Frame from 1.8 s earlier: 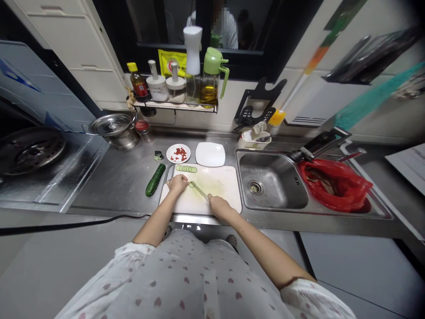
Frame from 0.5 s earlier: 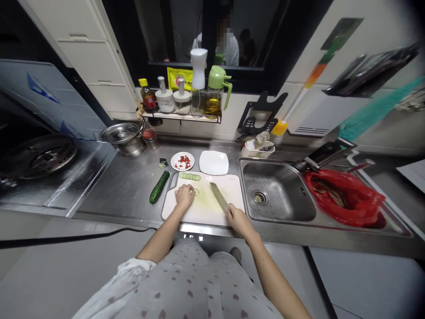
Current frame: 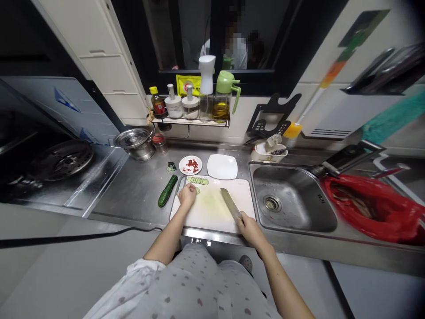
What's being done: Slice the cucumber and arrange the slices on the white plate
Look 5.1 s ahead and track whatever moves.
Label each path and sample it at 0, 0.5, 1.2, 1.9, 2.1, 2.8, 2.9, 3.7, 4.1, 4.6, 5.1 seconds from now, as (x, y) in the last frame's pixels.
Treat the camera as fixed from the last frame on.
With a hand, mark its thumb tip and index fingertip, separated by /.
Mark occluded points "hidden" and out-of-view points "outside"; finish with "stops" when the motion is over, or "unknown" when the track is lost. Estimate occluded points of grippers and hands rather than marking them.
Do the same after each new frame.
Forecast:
kitchen knife: (231, 205) (230, 205) (231, 205) (224, 208) (221, 211) (218, 212) (218, 212) (215, 208) (214, 207) (214, 206) (217, 206)
cucumber slice: (206, 182) (206, 182) (206, 182) (207, 199) stops
left hand: (194, 190)/(195, 189) (187, 187)/(189, 186) (205, 184)/(206, 181) (203, 198)/(205, 195) stops
right hand: (239, 218)/(238, 219) (238, 218)/(237, 218) (239, 219)/(238, 219) (233, 222)/(233, 222) (232, 224)/(230, 224) (231, 229)/(227, 226) (231, 229)/(227, 226) (229, 224)/(223, 220) (228, 223)/(223, 218) (230, 215)/(225, 214) (233, 216)/(229, 214)

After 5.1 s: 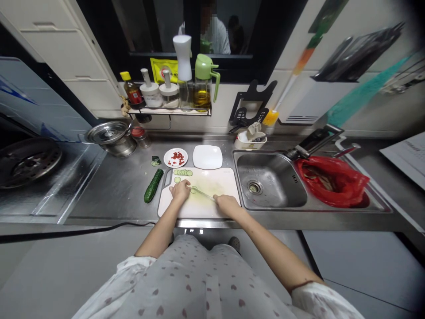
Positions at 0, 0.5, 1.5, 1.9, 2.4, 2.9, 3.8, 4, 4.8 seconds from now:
kitchen knife: (205, 194) (218, 192) (217, 191) (218, 191) (218, 191) (218, 191) (217, 191) (216, 190) (211, 196)
cucumber slice: (194, 190) (194, 189) (188, 188) (178, 182) (178, 181) (178, 181) hidden hidden hidden
cucumber slice: (189, 173) (189, 173) (189, 173) (189, 173) (189, 173) (189, 173) (190, 172) (190, 172) (193, 184)
left hand: (189, 187)/(189, 185) (189, 187)/(189, 185) (187, 188)/(184, 188) (177, 181)/(174, 181) (175, 181)/(174, 180) (174, 181)/(175, 180) (189, 174)/(188, 170) (189, 173)/(189, 171) (191, 183)/(191, 180)
right hand: (220, 202)/(216, 201) (226, 203)/(225, 204) (224, 203)/(223, 203) (225, 203)/(223, 203) (225, 203)/(224, 203) (224, 203)/(223, 203) (224, 204)/(224, 203) (223, 204)/(223, 204) (219, 210)/(219, 209)

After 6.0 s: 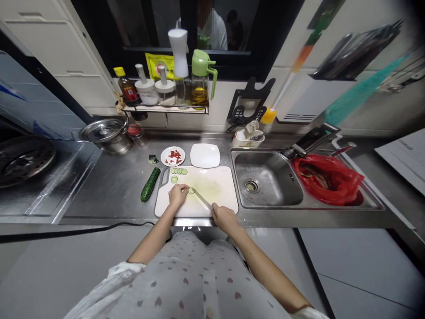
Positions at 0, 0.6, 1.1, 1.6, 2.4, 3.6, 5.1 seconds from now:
right hand: (214, 211)/(214, 210) (215, 211)/(214, 210) (217, 215)/(212, 210) (216, 212)/(210, 207) (219, 214)/(214, 210) (220, 216)/(215, 211) (214, 196)/(213, 197)

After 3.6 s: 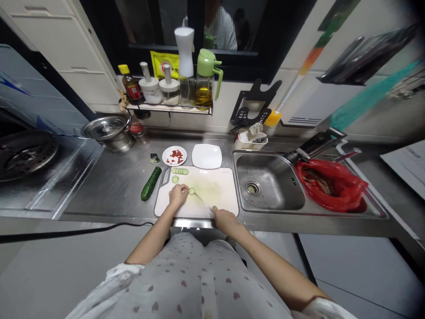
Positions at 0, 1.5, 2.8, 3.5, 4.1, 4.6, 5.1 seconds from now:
kitchen knife: (205, 202) (201, 195) (211, 197) (213, 196) (213, 195) (216, 197) (216, 197)
cucumber slice: (192, 191) (193, 191) (182, 186) (176, 180) (177, 179) hidden hidden
left hand: (187, 190)/(188, 190) (187, 190)/(188, 189) (180, 186)/(179, 185) (172, 181)/(173, 178) (177, 177)/(177, 174) (185, 173)/(184, 169) (184, 174)/(184, 170)
right hand: (220, 218)/(215, 213) (215, 198)/(213, 199) (220, 208)/(220, 209) (221, 209)/(221, 210) (222, 209)/(221, 209) (224, 209)/(224, 210) (224, 210)/(224, 211)

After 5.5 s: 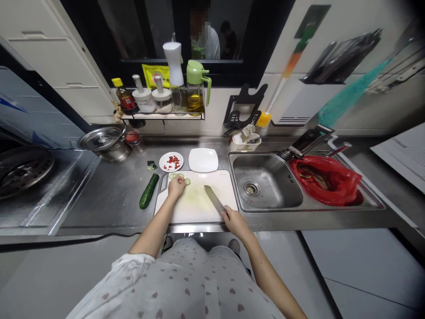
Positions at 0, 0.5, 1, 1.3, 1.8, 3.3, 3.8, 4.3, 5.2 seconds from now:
kitchen knife: (214, 199) (211, 200) (204, 202) (203, 202) (203, 202) (200, 200) (202, 202) (202, 201) (200, 198)
cucumber slice: (187, 182) (191, 190) stops
left hand: (183, 182)/(183, 180) (187, 191)/(187, 189) stops
right hand: (223, 212)/(224, 214) (221, 213)/(220, 210) (215, 214)/(213, 212) (214, 214)/(213, 213) (215, 215)/(213, 214) (213, 212)/(208, 208) (218, 217)/(212, 212) (215, 214)/(210, 210) (214, 206)/(210, 203)

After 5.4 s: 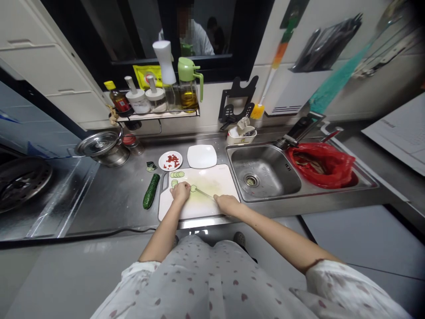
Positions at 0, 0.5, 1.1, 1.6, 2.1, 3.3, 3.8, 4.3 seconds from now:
kitchen knife: (206, 194) (201, 192) (203, 192) (215, 192) stops
cucumber slice: (193, 188) (193, 188) (194, 188) (194, 187) (194, 190) (175, 187) (175, 187) hidden
left hand: (188, 187)/(190, 188) (188, 188)/(190, 188) (188, 188)/(190, 188) (190, 189)/(191, 185) (191, 189)/(192, 188) (172, 189)/(173, 187) (171, 188)/(173, 187) (178, 177)/(177, 173)
right hand: (221, 204)/(216, 200) (216, 198)/(212, 197) (218, 195)/(215, 195) (224, 203)/(224, 203) stops

